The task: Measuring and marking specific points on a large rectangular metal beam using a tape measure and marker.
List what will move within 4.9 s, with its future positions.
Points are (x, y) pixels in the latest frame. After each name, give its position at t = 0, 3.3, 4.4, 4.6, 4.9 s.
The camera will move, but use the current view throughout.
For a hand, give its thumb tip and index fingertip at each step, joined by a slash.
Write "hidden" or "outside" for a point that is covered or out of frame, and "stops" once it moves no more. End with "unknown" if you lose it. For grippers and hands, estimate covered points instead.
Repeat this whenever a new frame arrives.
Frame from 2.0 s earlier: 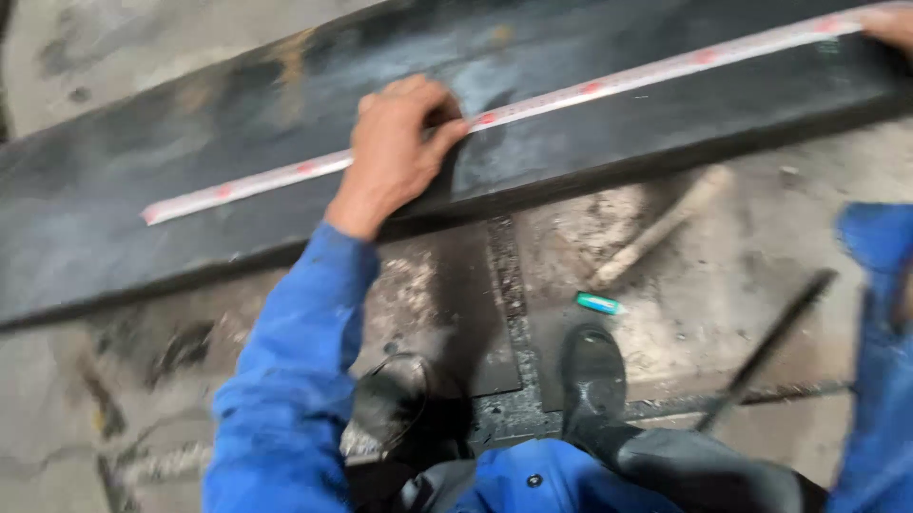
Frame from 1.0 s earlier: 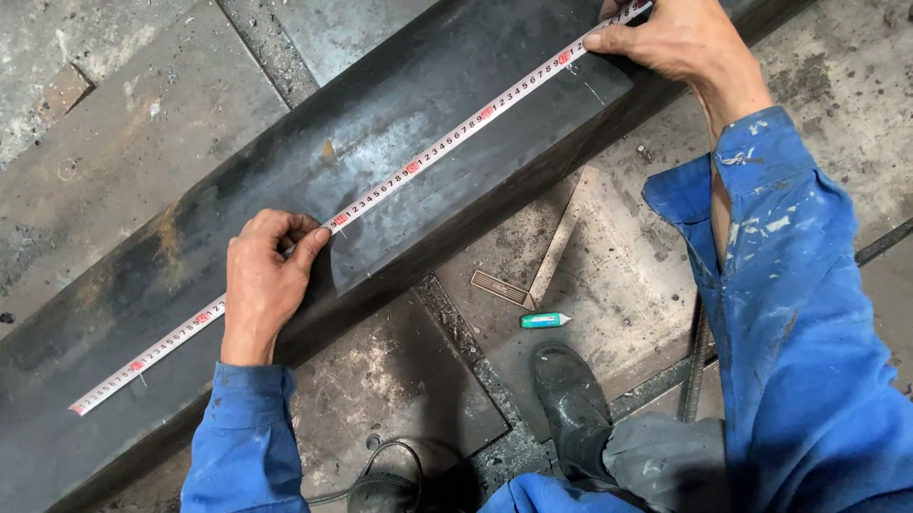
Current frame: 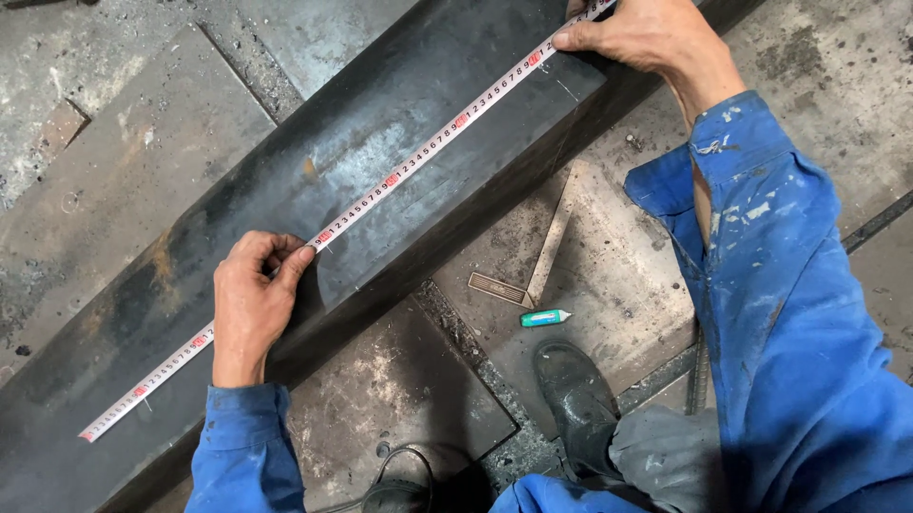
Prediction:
white tape measure with red markings: (351, 215) (204, 337) (337, 242) stops
green marker pen: (544, 318) (544, 318) (357, 210) stops
left hand: (308, 252)/(294, 245) (325, 247)/(310, 239) (332, 250)/(314, 245) stops
right hand: (556, 44)/(578, 19) (599, 229)/(621, 206) (339, 238)/(351, 219) stops

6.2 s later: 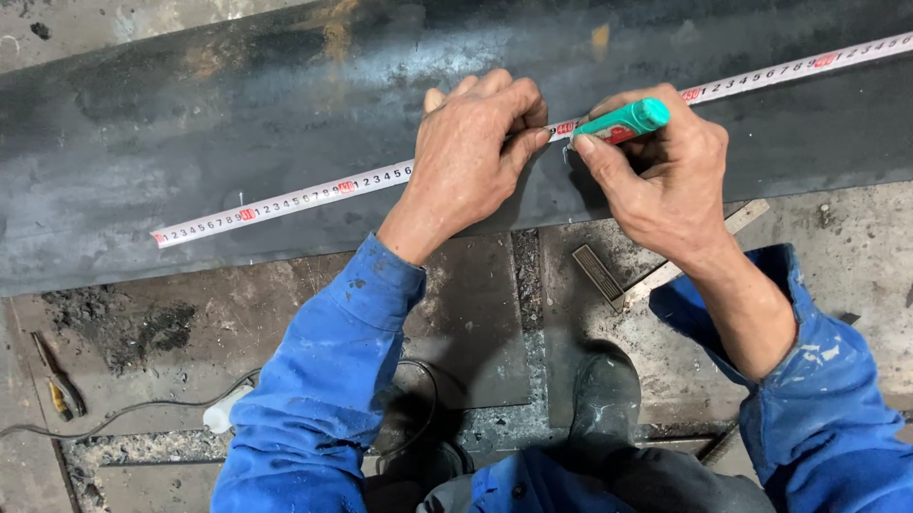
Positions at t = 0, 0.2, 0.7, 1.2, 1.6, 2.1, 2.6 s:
white tape measure with red markings: (562, 130) (564, 132) (563, 136) (594, 123) (601, 114) stops
green marker pen: (622, 124) (624, 125) (620, 128) (710, 120) outside outside outside
left hand: (545, 140)/(533, 128) (545, 142)/(532, 130) (544, 142)/(531, 130) (545, 141)/(533, 130) (544, 130)/(530, 120) (531, 130)/(517, 117) (531, 132)/(518, 118)
right hand: (583, 136)/(605, 127) (584, 138)/(605, 129) (583, 140)/(601, 129) (681, 137)/(700, 121) outside outside outside

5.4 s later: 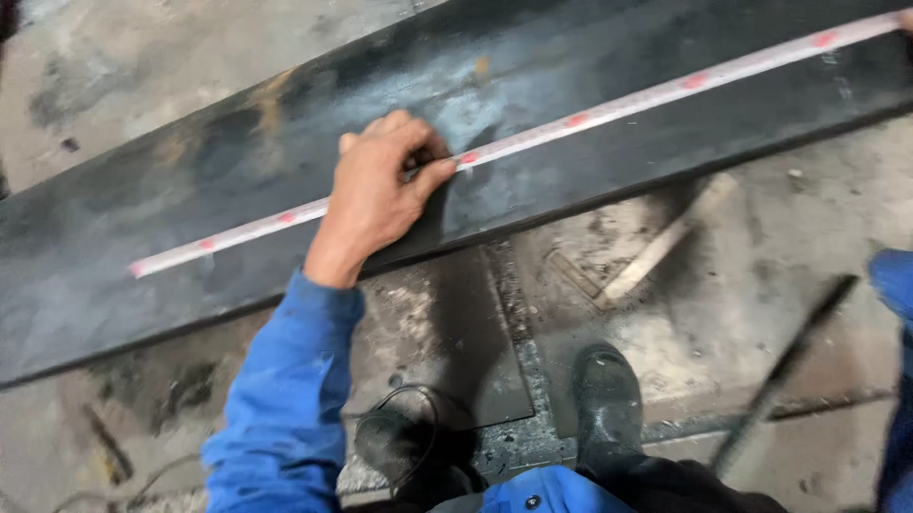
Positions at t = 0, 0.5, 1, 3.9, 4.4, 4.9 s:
white tape measure with red markings: (502, 147) (479, 150) (484, 150) (500, 106) (639, 73) (672, 61)
left hand: (447, 171)/(432, 167) (423, 179)/(407, 174) (425, 178)/(411, 168) (412, 169)/(396, 168) (512, 135)/(497, 130) (550, 124)/(533, 118)
right hand: (883, 26)/(901, 49) (844, 25)/outside (837, 8)/outside unknown

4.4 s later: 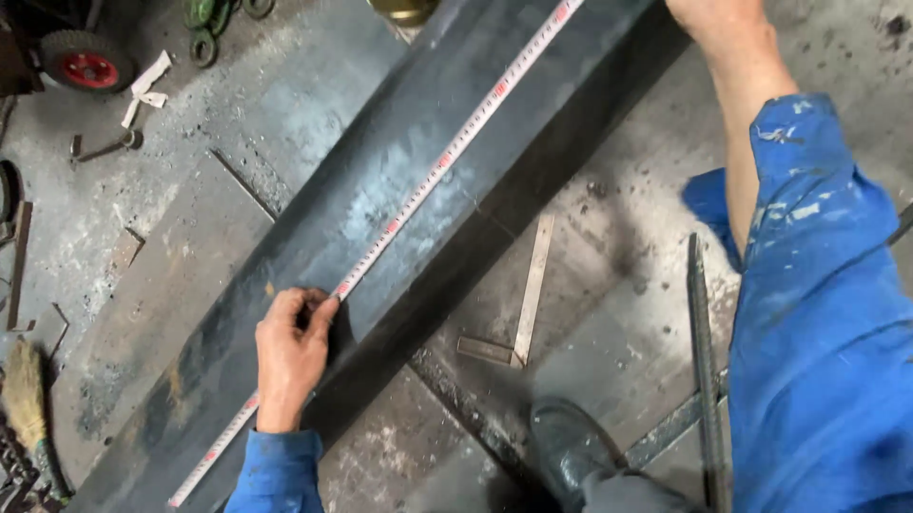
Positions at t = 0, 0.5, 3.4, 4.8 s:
white tape measure with red markings: (405, 214) (416, 200) (411, 221) (365, 228)
green marker pen: hidden outside (580, 13) (459, 172)
left hand: (329, 301)/(319, 301) (351, 281)/(339, 282) (377, 259)/(367, 258) (357, 246)/(347, 250)

